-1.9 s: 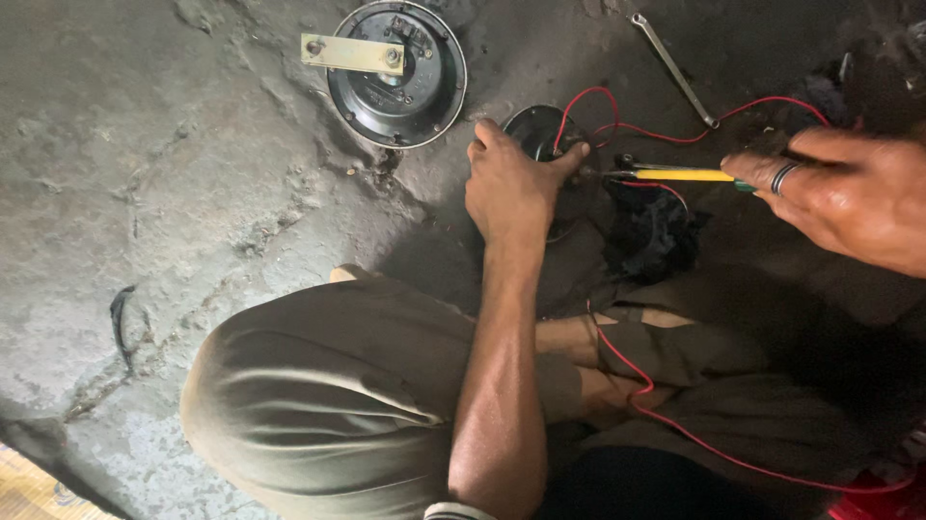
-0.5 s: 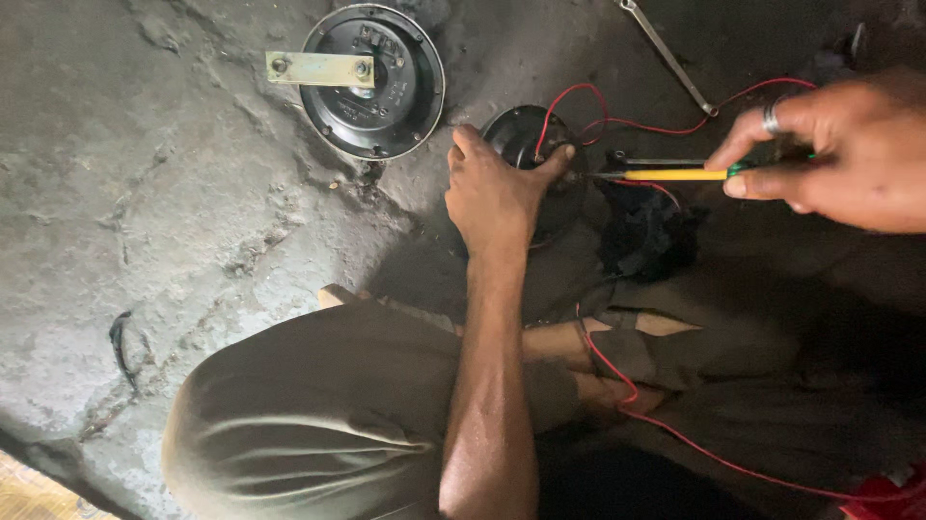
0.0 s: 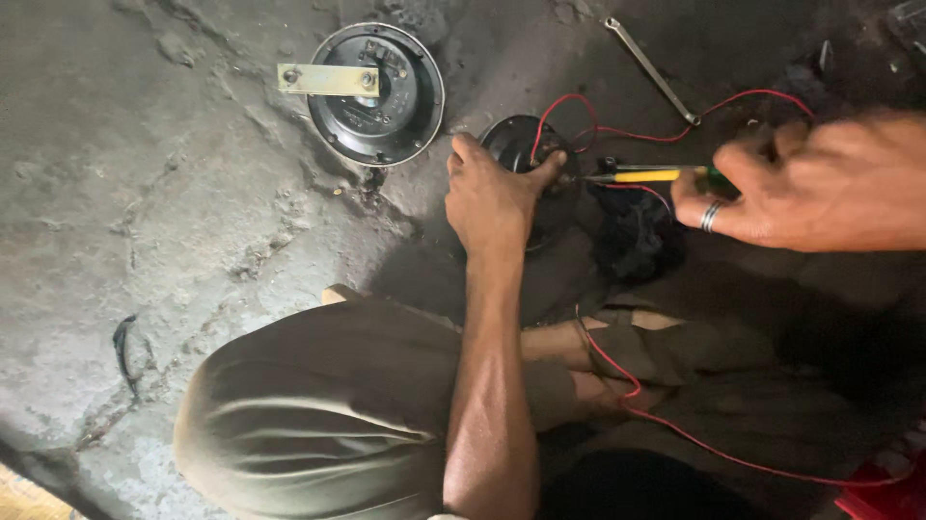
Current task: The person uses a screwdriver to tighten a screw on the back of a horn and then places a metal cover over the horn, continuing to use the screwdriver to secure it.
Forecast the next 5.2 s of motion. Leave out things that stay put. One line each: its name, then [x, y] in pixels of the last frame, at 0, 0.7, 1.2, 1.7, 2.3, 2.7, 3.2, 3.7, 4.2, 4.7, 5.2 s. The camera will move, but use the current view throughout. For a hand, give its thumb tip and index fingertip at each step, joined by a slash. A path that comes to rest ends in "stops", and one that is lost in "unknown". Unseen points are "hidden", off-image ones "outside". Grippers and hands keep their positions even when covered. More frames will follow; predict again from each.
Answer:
black round horn with chrome grille: [530, 176] [527, 172] [528, 176] [525, 176] [528, 178] [537, 167] [545, 168] stops
yellow screwdriver with green handle: [680, 175] [687, 192] [687, 181] [676, 185] [710, 129] [740, 190] stops
red test lead with bare tip: [641, 188] [641, 188] [641, 188] [641, 188] [641, 188] [625, 155] [611, 125] [569, 138] [556, 139] [547, 136] [541, 135]
left hand: [563, 157]/[476, 154] [566, 157]/[476, 148] [568, 154]/[476, 143] [560, 158]/[471, 152] [562, 162]/[470, 150] [567, 160]/[469, 139] [570, 164]/[478, 141] [583, 168]/[485, 136] stops
right hand: [740, 181]/[688, 181] [720, 199]/[726, 193] [753, 197]/[691, 173] [748, 219]/[680, 192] [741, 164]/[739, 131] [613, 193]/[621, 165] [650, 133]/[643, 127] [622, 146]/[610, 142] [616, 147]/[603, 140] [610, 144]/[598, 139] [607, 148]/[595, 143]

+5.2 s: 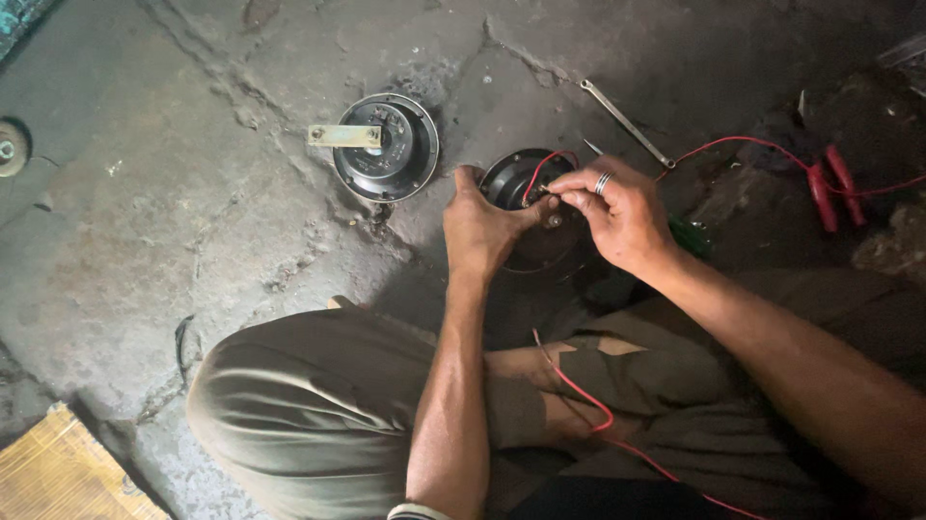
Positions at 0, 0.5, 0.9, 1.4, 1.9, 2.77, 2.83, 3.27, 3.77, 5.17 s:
black round horn with chrome grille: [531, 209] [530, 221] [539, 249] [565, 259] [574, 281] [574, 281] [574, 281] [574, 281] [574, 281] [522, 230]
yellow screwdriver with green handle: [677, 227] [677, 227] [665, 214] [602, 279] [598, 366] hidden hidden hidden hidden [639, 203]
red test lead with bare tip: [554, 189] [639, 236] stops
left hand: [553, 204]/[480, 178] [549, 209]/[475, 187] [540, 235]/[481, 220] [537, 226]/[549, 208] [473, 271]/[491, 278] [539, 324]/[530, 333] [538, 325]/[528, 334] [518, 346]/[505, 352] [579, 434]/[561, 433] [473, 189]/[482, 200]
right hand: [569, 189]/[558, 184] [662, 182]/[674, 169] [676, 234]/[678, 219] [584, 289]/[577, 268] [619, 327]/[612, 309] [633, 349]/[625, 337] [634, 350]/[626, 338] [643, 362]/[631, 352] [668, 383]/[653, 374] [815, 224]/[791, 250]

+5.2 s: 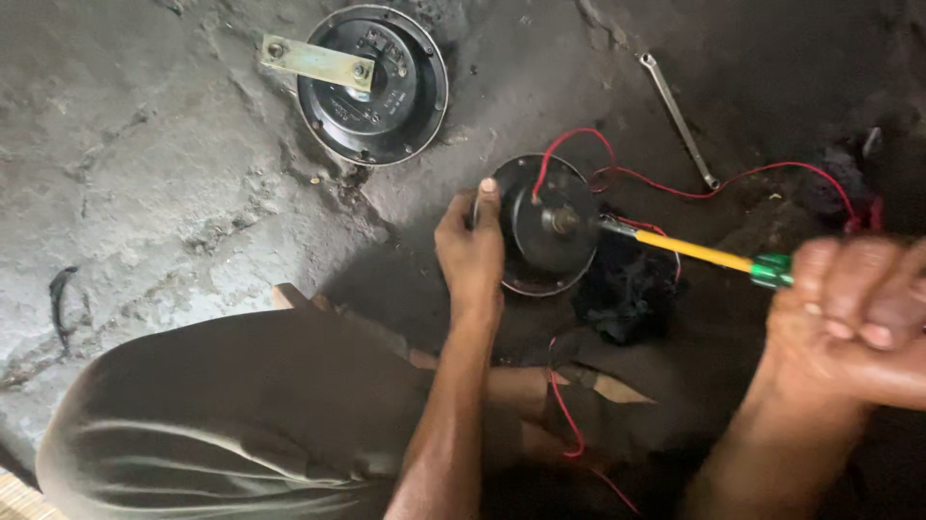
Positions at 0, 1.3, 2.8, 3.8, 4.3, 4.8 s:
black round horn with chrome grille: [538, 224] [544, 241] [546, 238] [544, 220] [553, 212] [552, 215]
yellow screwdriver with green handle: [723, 260] [714, 265] [685, 254] [716, 259] [710, 279] [718, 297]
left hand: [491, 183]/[498, 193] [493, 189]/[505, 200] [501, 195]/[507, 215] [515, 184]/[498, 207] [573, 176]/[530, 162] [563, 166]/[510, 153]
right hand: outside/[897, 342] [922, 326]/[859, 326] [848, 245]/[766, 274] [834, 272]/[762, 263] [722, 326]/[700, 298] [714, 350]/[703, 312]

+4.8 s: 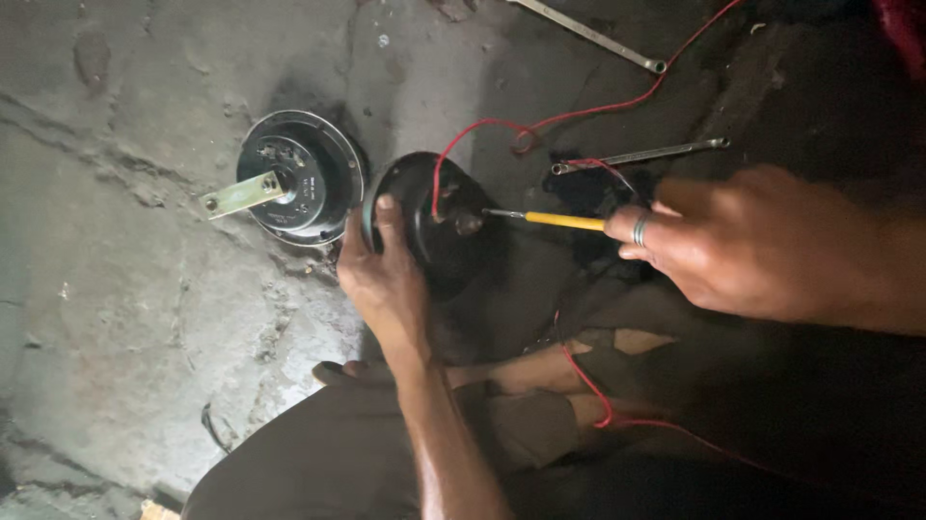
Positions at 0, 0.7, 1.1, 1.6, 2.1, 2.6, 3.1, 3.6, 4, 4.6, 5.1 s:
black round horn with chrome grille: [431, 221] [423, 216] [426, 211] [423, 230] [465, 237] [454, 243] [448, 235] [453, 248] [453, 248] [432, 222] [454, 226]
yellow screwdriver with green handle: [596, 224] [582, 210] [572, 207] [601, 189] [631, 51] [553, 126] stops
long red horn wire: [615, 105] [615, 105] [615, 105] [615, 105] [615, 105] [626, 111] [611, 101] [585, 109] stops
red test lead with bare tip: [596, 162] [596, 162] [596, 162] [596, 162] [596, 162] [596, 162] [596, 162] [596, 162] [596, 162] [596, 162] [550, 166]
left hand: [385, 191]/[357, 197] [383, 191]/[376, 188] [389, 189]/[366, 188] [370, 210]/[375, 202] [390, 208]/[385, 209] [392, 203]/[387, 197] [381, 203]/[378, 193] [416, 344]/[404, 300] outside [437, 250]/[360, 207] [480, 283]/[392, 192]
right hand: [647, 267]/[616, 233] [646, 254]/[595, 226] [632, 248]/[595, 216] [623, 196]/[615, 186] [647, 86]/[650, 47] outside outside [650, 180]/[608, 159] [615, 166]/[615, 127] [500, 234]/[498, 218] [543, 178]/[551, 159]

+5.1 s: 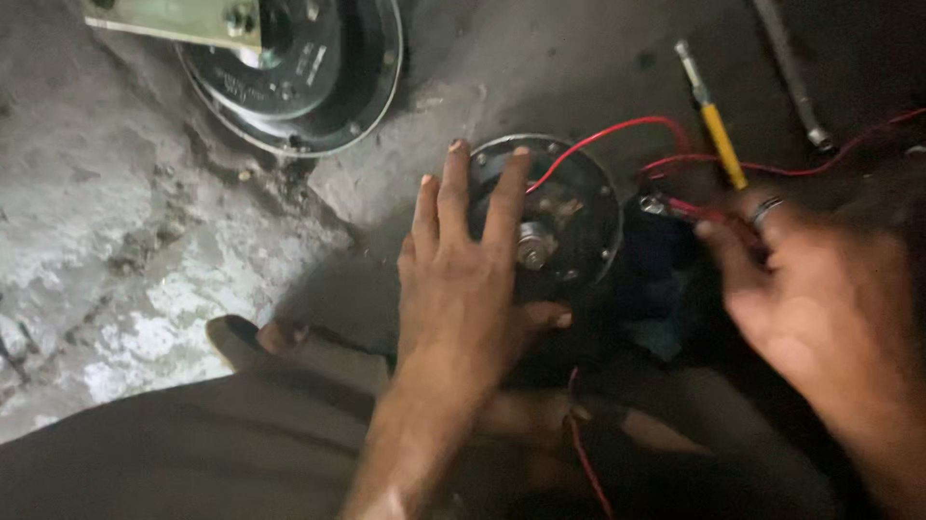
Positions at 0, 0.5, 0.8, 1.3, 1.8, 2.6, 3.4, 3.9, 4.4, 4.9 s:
black round horn with chrome grille: [538, 220] [533, 225] [530, 222] [531, 226] [531, 224] [535, 218] [520, 224] [533, 224] [531, 220] [502, 220]
red test lead with bare tip: [702, 214] [651, 235] [598, 225] [610, 221] [605, 219] hidden outside [890, 185] outside hidden
left hand: [558, 322]/[518, 145] [555, 329]/[524, 157] [557, 333]/[517, 163] [557, 338]/[519, 164] [557, 335]/[519, 163] [553, 337]/[515, 176] [547, 323]/[509, 150] [551, 332]/[518, 161] [551, 326]/[517, 156] [556, 316]/[556, 164]
right hand: [708, 234]/[727, 214] [683, 257]/[669, 235] [631, 249]/[622, 238] [634, 243]/[624, 238] [632, 243]/[622, 233] [676, 247]/[676, 200] unknown

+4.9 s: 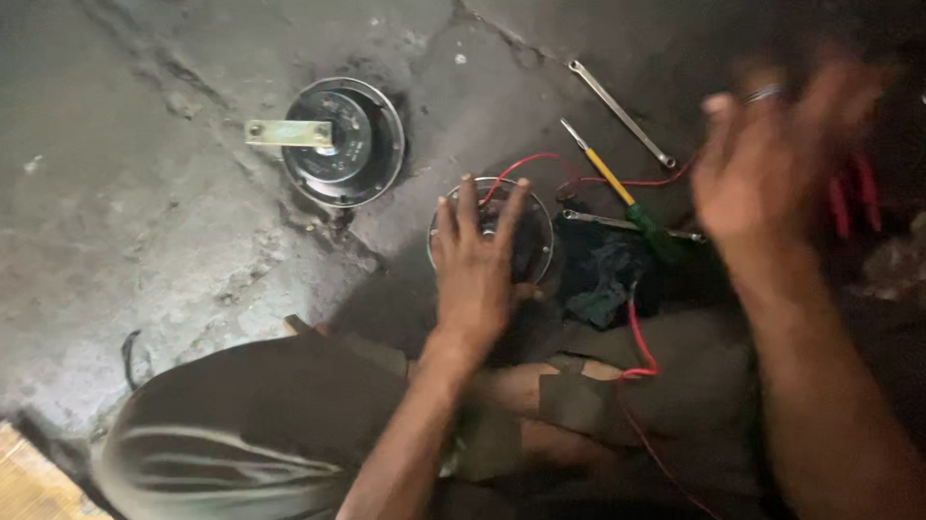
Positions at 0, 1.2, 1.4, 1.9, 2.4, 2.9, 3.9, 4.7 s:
black round horn with chrome grille: [492, 238] [531, 267] [518, 279] [503, 278] [501, 272] [502, 266] [500, 265] [498, 256]
yellow screwdriver with green handle: [619, 189] [619, 189] [619, 189] [619, 189] [619, 189] [640, 197] [505, 323] [442, 304]
left hand: [534, 295]/[517, 180] [528, 264]/[507, 228] [527, 262]/[502, 224] [497, 230]/[477, 216] [495, 231]/[474, 214] [494, 227]/[472, 209] [488, 227]/[471, 209] [486, 221]/[469, 203]
right hand: [715, 127]/[738, 95] [570, 262]/[581, 212] [626, 261]/[654, 240] [657, 257]/[677, 248] [695, 266]/[702, 252] [690, 235]/[720, 189] [627, 279]/[632, 255] [651, 212]/[589, 258]

